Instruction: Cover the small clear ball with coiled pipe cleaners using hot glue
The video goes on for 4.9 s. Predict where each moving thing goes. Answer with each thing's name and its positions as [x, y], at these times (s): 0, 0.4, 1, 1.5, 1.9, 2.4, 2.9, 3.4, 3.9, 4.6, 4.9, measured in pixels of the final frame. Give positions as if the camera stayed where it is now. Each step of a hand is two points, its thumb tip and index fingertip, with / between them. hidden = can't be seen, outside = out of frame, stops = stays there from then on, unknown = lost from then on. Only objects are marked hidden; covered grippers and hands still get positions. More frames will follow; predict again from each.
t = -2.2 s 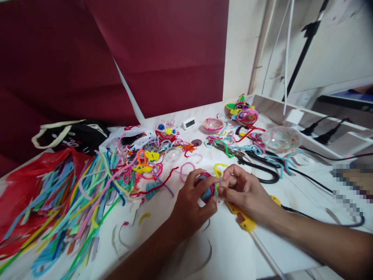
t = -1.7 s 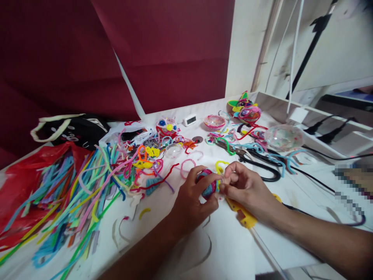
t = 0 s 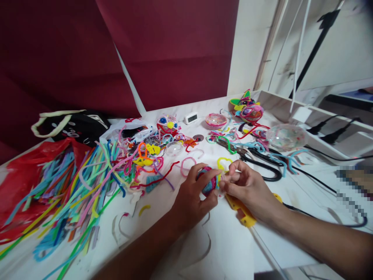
clear ball with coiled pipe cleaners: [207, 180] [207, 178] [202, 156] [205, 119] [211, 116] [207, 120] [206, 122] [206, 124] [207, 124] [197, 122] [192, 120]
yellow pipe cleaner: [220, 163] [223, 160] [224, 140] [238, 105] [243, 101] [238, 107] [236, 117] [234, 121] [233, 124] [222, 118] [226, 109]
left hand: [213, 191]/[219, 172] [213, 190]/[202, 162] [210, 165]/[192, 145] [213, 129]/[198, 112] [222, 126]/[202, 108] [217, 131]/[191, 112] [213, 132]/[190, 113] [212, 132]/[190, 113] [215, 132]/[191, 112] [199, 125]/[176, 111] [193, 124]/[174, 112]
right hand: [219, 185]/[230, 175] [221, 182]/[236, 174] [219, 160]/[234, 152] [229, 119]/[242, 120] [232, 116]/[244, 117] [226, 121]/[233, 119] [222, 126]/[228, 132] [220, 129]/[226, 134] [221, 130]/[226, 136] [215, 132]/[216, 131] [235, 118]/[237, 113]

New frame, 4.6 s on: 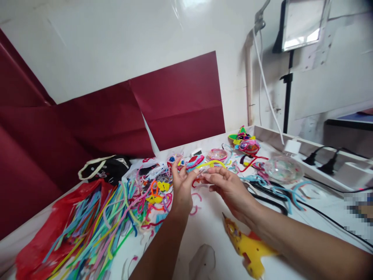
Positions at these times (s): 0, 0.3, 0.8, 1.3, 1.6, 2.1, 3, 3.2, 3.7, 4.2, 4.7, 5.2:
clear ball with coiled pipe cleaners: [195, 165] [192, 164] [198, 166] [202, 167] [203, 168] [205, 169] [203, 167] [202, 167] [202, 166] [202, 166] [202, 165] [205, 163]
yellow pipe cleaner: [212, 163] [209, 161] [217, 162] [223, 161] [223, 161] [225, 162] [228, 190] [226, 191] [226, 191] stops
left hand: [196, 169]/[181, 157] [192, 168]/[179, 158] [199, 170]/[182, 157] [202, 173]/[184, 156] [203, 173]/[186, 156] [205, 176]/[187, 155] [204, 176]/[184, 152] [204, 176]/[183, 152] [204, 176]/[186, 154] [202, 176]/[186, 155] [201, 175]/[185, 155] [192, 171]/[185, 157]
right hand: [204, 176]/[209, 172] [215, 166]/[216, 163] [212, 165]/[215, 170] [213, 167]/[219, 166] [213, 168]/[218, 166] [216, 171]/[221, 166] [216, 168]/[215, 159] [214, 166]/[216, 159] [215, 165]/[219, 156] [214, 166]/[216, 154] [214, 166]/[219, 155] [216, 163]/[222, 155]

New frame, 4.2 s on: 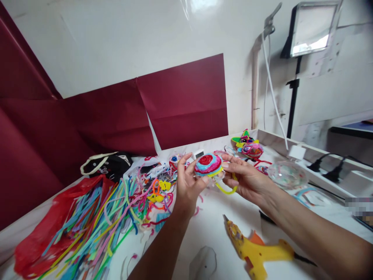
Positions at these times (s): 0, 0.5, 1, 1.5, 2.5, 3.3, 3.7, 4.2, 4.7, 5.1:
clear ball with coiled pipe cleaners: [209, 166] [209, 166] [211, 163] [206, 167] [203, 171] [199, 168] [202, 168] stops
yellow pipe cleaner: [230, 192] [230, 192] [230, 189] [225, 194] [223, 199] [219, 177] [219, 176] [220, 180] [218, 183] [219, 183]
left hand: [209, 177]/[192, 154] [207, 175]/[191, 155] [198, 170]/[191, 157] [215, 176]/[198, 162] [211, 175]/[199, 166] [203, 174]/[194, 163] [205, 174]/[197, 162] [207, 173]/[198, 161] [204, 174]/[194, 162] [209, 174]/[196, 162]
right hand: [221, 167]/[222, 155] [221, 167]/[225, 156] [223, 163]/[229, 156] [217, 168]/[223, 162] [213, 174]/[221, 168] [215, 168]/[222, 178] [217, 173]/[221, 174] [212, 175]/[222, 176] [211, 178]/[220, 178] [211, 177]/[221, 179]

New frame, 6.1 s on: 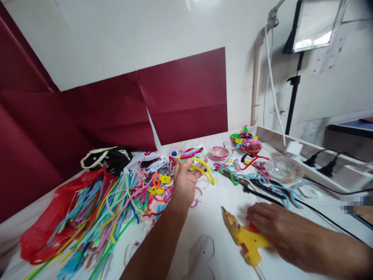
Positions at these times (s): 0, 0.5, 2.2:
clear ball with coiled pipe cleaners: [191, 157] [194, 158] [205, 162]
yellow pipe cleaner: [202, 164] [206, 170] [221, 180]
yellow hot glue gun: [248, 238] [248, 238] [279, 205]
left hand: [192, 160]/[190, 161] [193, 161]/[196, 162] [208, 170]/[198, 154]
right hand: [276, 244]/[244, 228] [258, 236]/[239, 215] [272, 212]/[258, 198]

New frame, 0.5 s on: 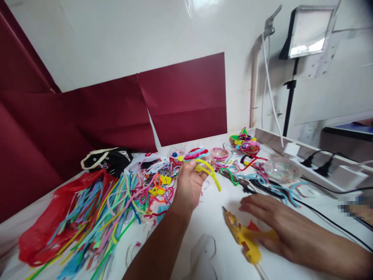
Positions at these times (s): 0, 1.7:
clear ball with coiled pipe cleaners: [196, 157] [207, 162]
yellow pipe cleaner: [209, 169] [223, 179]
yellow hot glue gun: [249, 237] [279, 200]
left hand: [196, 160]/[199, 161] [210, 169]/[200, 154]
right hand: [259, 234]/[240, 214] [272, 208]/[259, 195]

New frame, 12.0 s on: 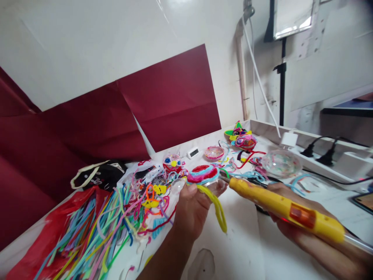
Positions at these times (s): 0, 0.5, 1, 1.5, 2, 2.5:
clear ball with coiled pipe cleaners: [203, 176] [202, 176] [188, 170] [189, 172] [193, 174] [199, 177]
yellow pipe cleaner: [216, 202] [214, 203] [201, 189] [206, 193] [214, 192] [229, 181]
yellow hot glue gun: hidden hidden [250, 204] [240, 236] stops
left hand: [197, 182]/[207, 168] [196, 183]/[209, 170] [185, 178]/[192, 172] [189, 182]/[186, 165] [196, 184]/[185, 164] [197, 185]/[198, 167]

